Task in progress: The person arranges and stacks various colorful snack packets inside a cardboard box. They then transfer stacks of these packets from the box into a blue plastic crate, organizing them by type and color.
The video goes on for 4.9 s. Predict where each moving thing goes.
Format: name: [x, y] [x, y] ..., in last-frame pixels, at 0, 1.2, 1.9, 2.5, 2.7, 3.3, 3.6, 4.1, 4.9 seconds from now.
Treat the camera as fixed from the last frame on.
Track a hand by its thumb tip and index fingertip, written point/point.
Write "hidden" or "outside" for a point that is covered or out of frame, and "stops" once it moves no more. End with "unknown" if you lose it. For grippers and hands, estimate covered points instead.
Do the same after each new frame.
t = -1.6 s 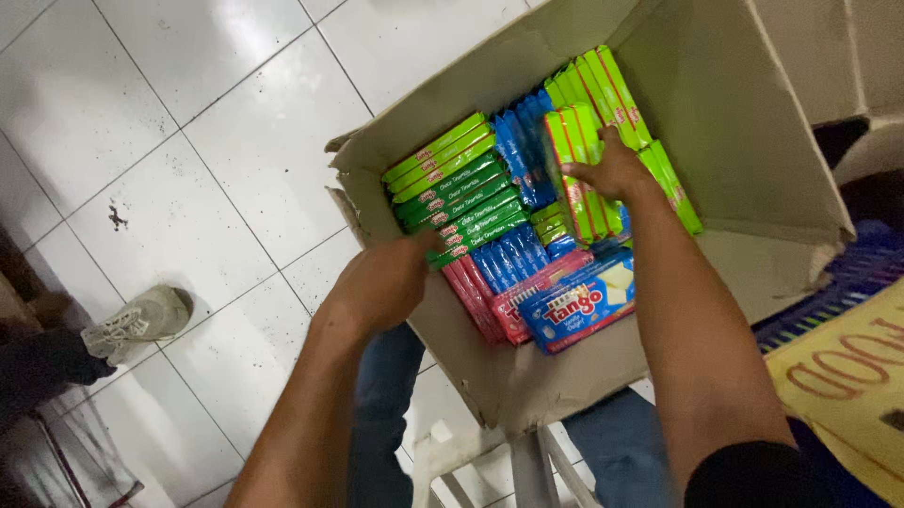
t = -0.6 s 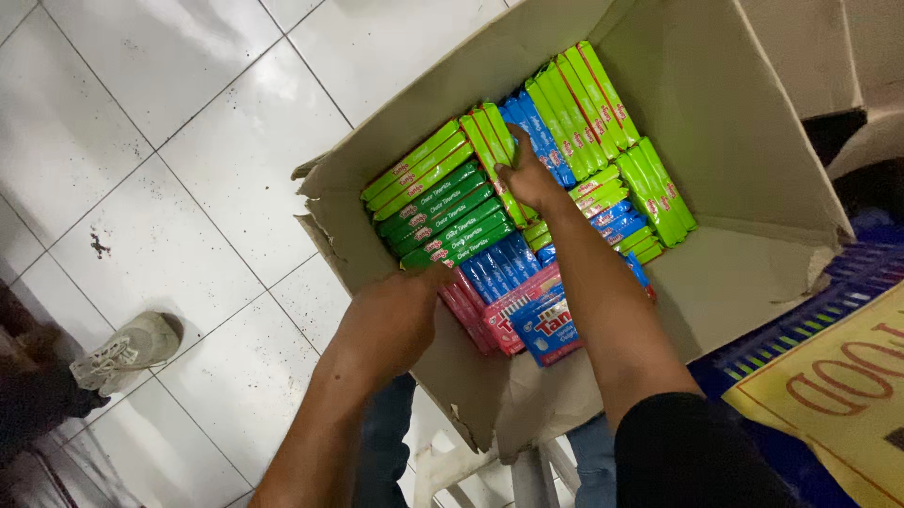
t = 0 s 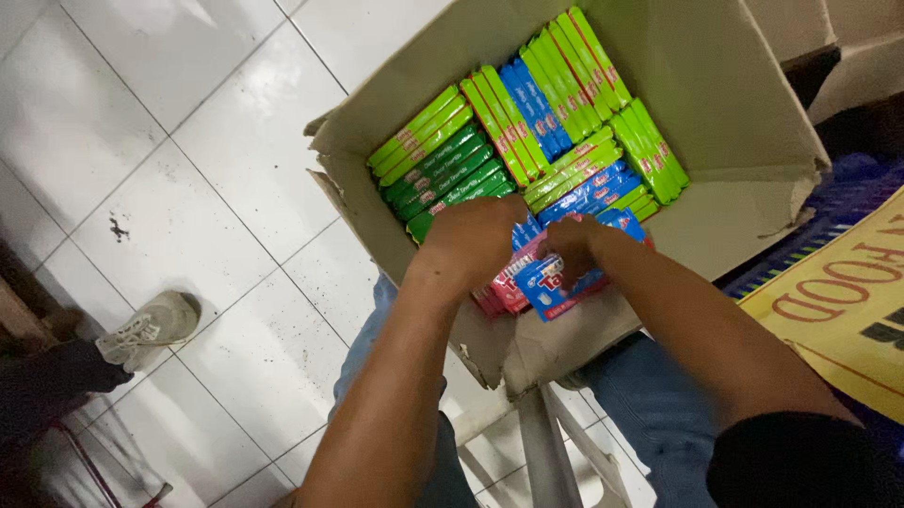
cardboard box of wafer packets: [558, 190] [557, 164] [559, 173] [564, 171] [566, 172] [573, 161] stops
stack of blue wafer packets: [572, 268] [524, 80] [533, 99] stops
stack of pink wafer packets: [514, 279] [514, 279] [514, 279] [527, 268] [524, 194] [599, 52] [585, 69] [562, 72] [564, 61]
left hand: [494, 231]/[517, 223] [469, 237]/[479, 233] [483, 233]/[487, 234] [461, 235]/[477, 216] [458, 235]/[469, 214] [430, 253]/[457, 235] [426, 259]/[463, 229] [429, 263]/[460, 229] [446, 258]/[472, 233]
right hand: [568, 284]/[540, 261] [515, 109]/[539, 75] [501, 193]/[496, 188] [530, 255]/[515, 242] [529, 203]/[512, 179] [575, 86]/[618, 38] [563, 100]/[607, 56] [563, 80]/[585, 53] [540, 150]/[541, 111]

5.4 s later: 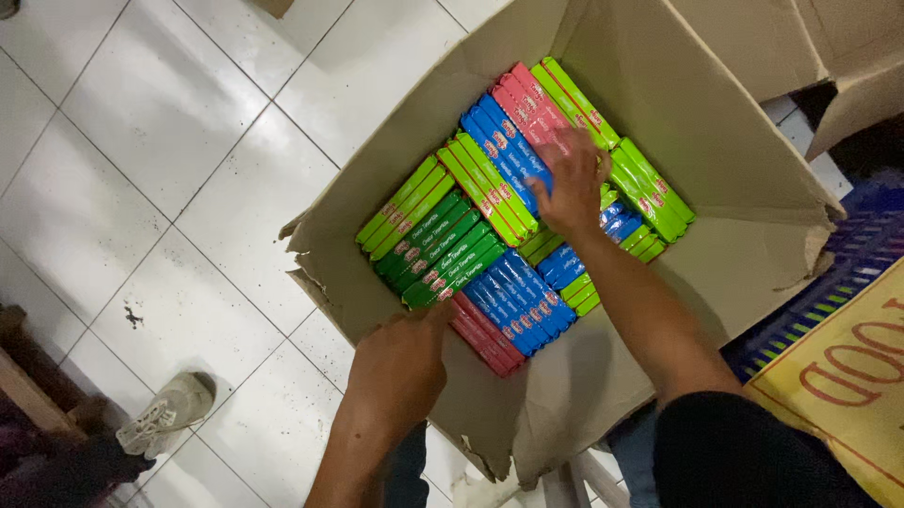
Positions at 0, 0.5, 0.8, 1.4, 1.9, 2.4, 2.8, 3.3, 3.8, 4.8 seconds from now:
cardboard box of wafer packets: [551, 240] [556, 236] [552, 238] [551, 231] [538, 226] [531, 231] [533, 232] [529, 233] [553, 234] [529, 239]
left hand: [423, 356]/[450, 313] [431, 350]/[450, 331] [429, 354]/[454, 319] [397, 349]/[420, 321] [327, 338]/[338, 323] [333, 347]/[348, 328] [339, 346]/[353, 325] [346, 342]/[356, 344] [356, 339]/[377, 323] [408, 311]/[413, 307]
right hand: [529, 176]/[536, 144] [523, 203]/[551, 210] [524, 141]/[576, 107] [529, 151]/[552, 108] [447, 325]/[405, 308] [437, 301]/[390, 291] [445, 300]/[394, 291] [416, 325]/[384, 283] [444, 189]/[452, 170] [561, 197]/[569, 162]

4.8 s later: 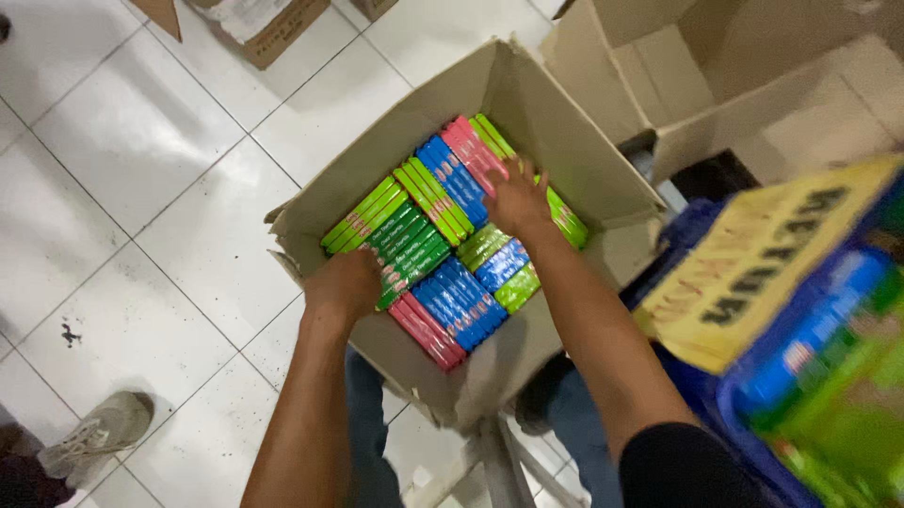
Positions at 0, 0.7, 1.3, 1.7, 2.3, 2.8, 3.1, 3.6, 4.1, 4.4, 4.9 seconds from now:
stack of pink wafer packets: hidden outside outside outside hidden [421, 364] [411, 265] [367, 213] stops
left hand: [370, 268]/[373, 271] [489, 473]/[481, 459] outside outside outside [431, 414]/[419, 387] [428, 308]/[390, 282] [415, 281]/[392, 229] [522, 429]/[519, 369] [552, 459]/[538, 411] [571, 422]/[574, 396]
right hand: [483, 197]/[489, 175] outside outside outside unknown

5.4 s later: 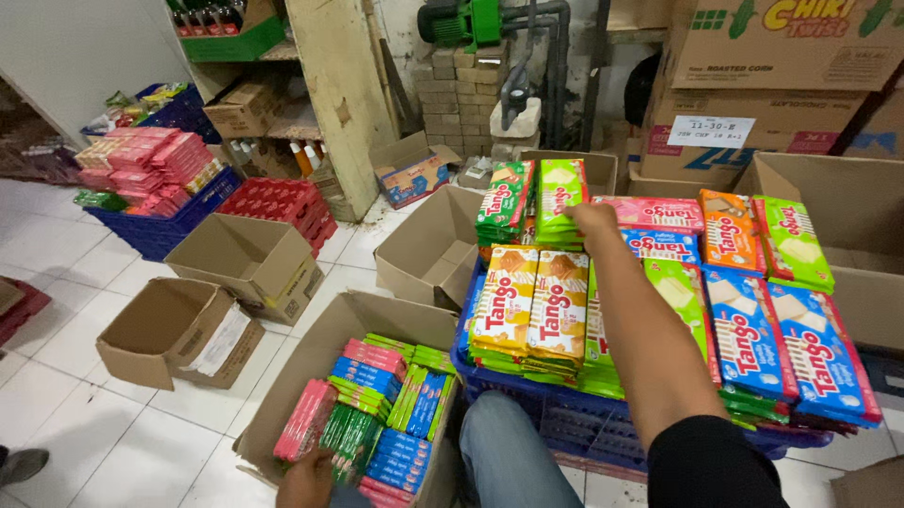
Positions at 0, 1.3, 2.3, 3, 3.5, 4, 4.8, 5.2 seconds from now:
stack of lime green wafer packets: [561, 198] [334, 409] [332, 422] stops
stack of dark green wafer packets: [506, 199] [506, 199] [506, 199] [506, 192] [382, 278] [345, 428] [295, 408] [300, 423]
left hand: [327, 464]/[333, 457] [333, 440]/[311, 419] [354, 446]/[345, 443] [340, 452]/[340, 444] [345, 448]/[336, 440] [356, 419]/[336, 427] [311, 402]/[266, 403] [375, 449]/[375, 438]
right hand: [562, 210]/[575, 213] [344, 450]/[342, 445] [393, 428]/[390, 419] [468, 218]/[505, 195] [381, 298]/[400, 275] [355, 448]/[359, 417] [358, 483]/[350, 473] [378, 440]/[374, 432]

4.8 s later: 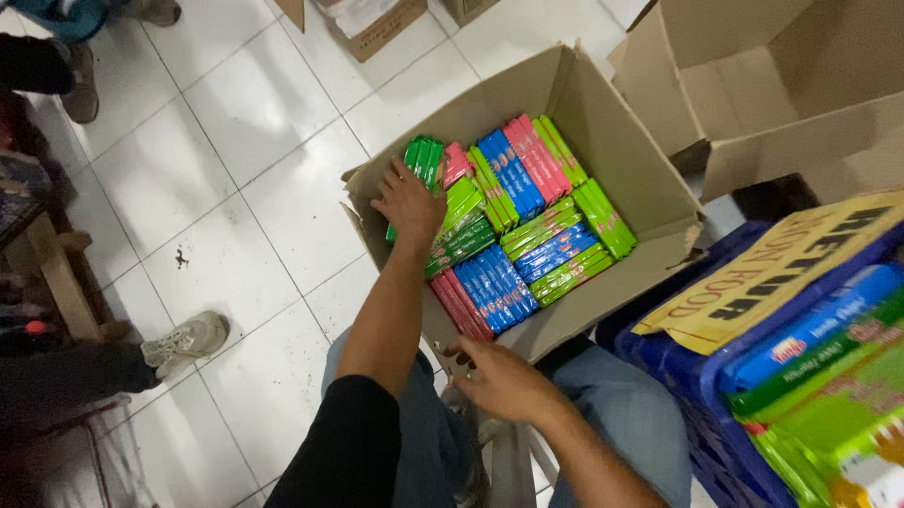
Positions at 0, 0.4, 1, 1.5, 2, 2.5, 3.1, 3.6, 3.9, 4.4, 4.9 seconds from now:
stack of dark green wafer packets: [420, 169] [416, 190] stops
yellow and white Tango packet: outside outside outside outside [570, 447] [497, 293] [510, 303] [526, 355] stops
left hand: [441, 192]/[392, 160] [494, 367]/[498, 338] [600, 462]/[612, 424] [415, 415]/[413, 372] [425, 468]/[441, 407] [496, 311]/[494, 291] [495, 298]/[486, 279] [467, 384]/[463, 346] [457, 392]/[459, 352] [444, 400]/[452, 365] [529, 436]/[542, 391]
right hand: [452, 384]/[448, 354] [513, 406]/[514, 389] outside outside outside/[605, 476] [529, 410]/[538, 359] [496, 436]/[483, 413] outside outside outside outside

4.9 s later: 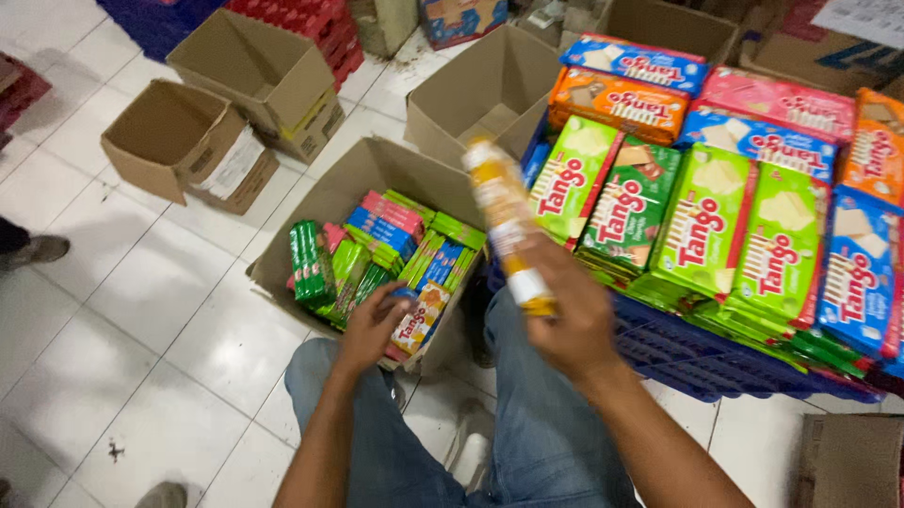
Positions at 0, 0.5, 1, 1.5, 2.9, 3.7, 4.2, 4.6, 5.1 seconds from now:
yellow and white Tango packet: [508, 226] [397, 292] [421, 300] [400, 303] stops
lime green Tango packet: [703, 219] [703, 219] [703, 219] [703, 219] [624, 221] [421, 318] [432, 296] [440, 304] [440, 304]
left hand: [408, 306]/[407, 283] [403, 299]/[389, 287] [405, 309]/[402, 290] [400, 280]/[399, 275] [485, 282]/[505, 253] [407, 323]/[402, 306] [422, 308]/[422, 291] [415, 300]/[410, 284] [443, 346]/[444, 325]
right hand: [522, 281]/[517, 255] [435, 284]/[435, 267] [434, 295]/[432, 281] [436, 291]/[436, 297] [613, 303]/[620, 282] [464, 328]/[455, 311] [459, 324]/[454, 309] [611, 295]/[601, 273] [763, 331]/[757, 293]

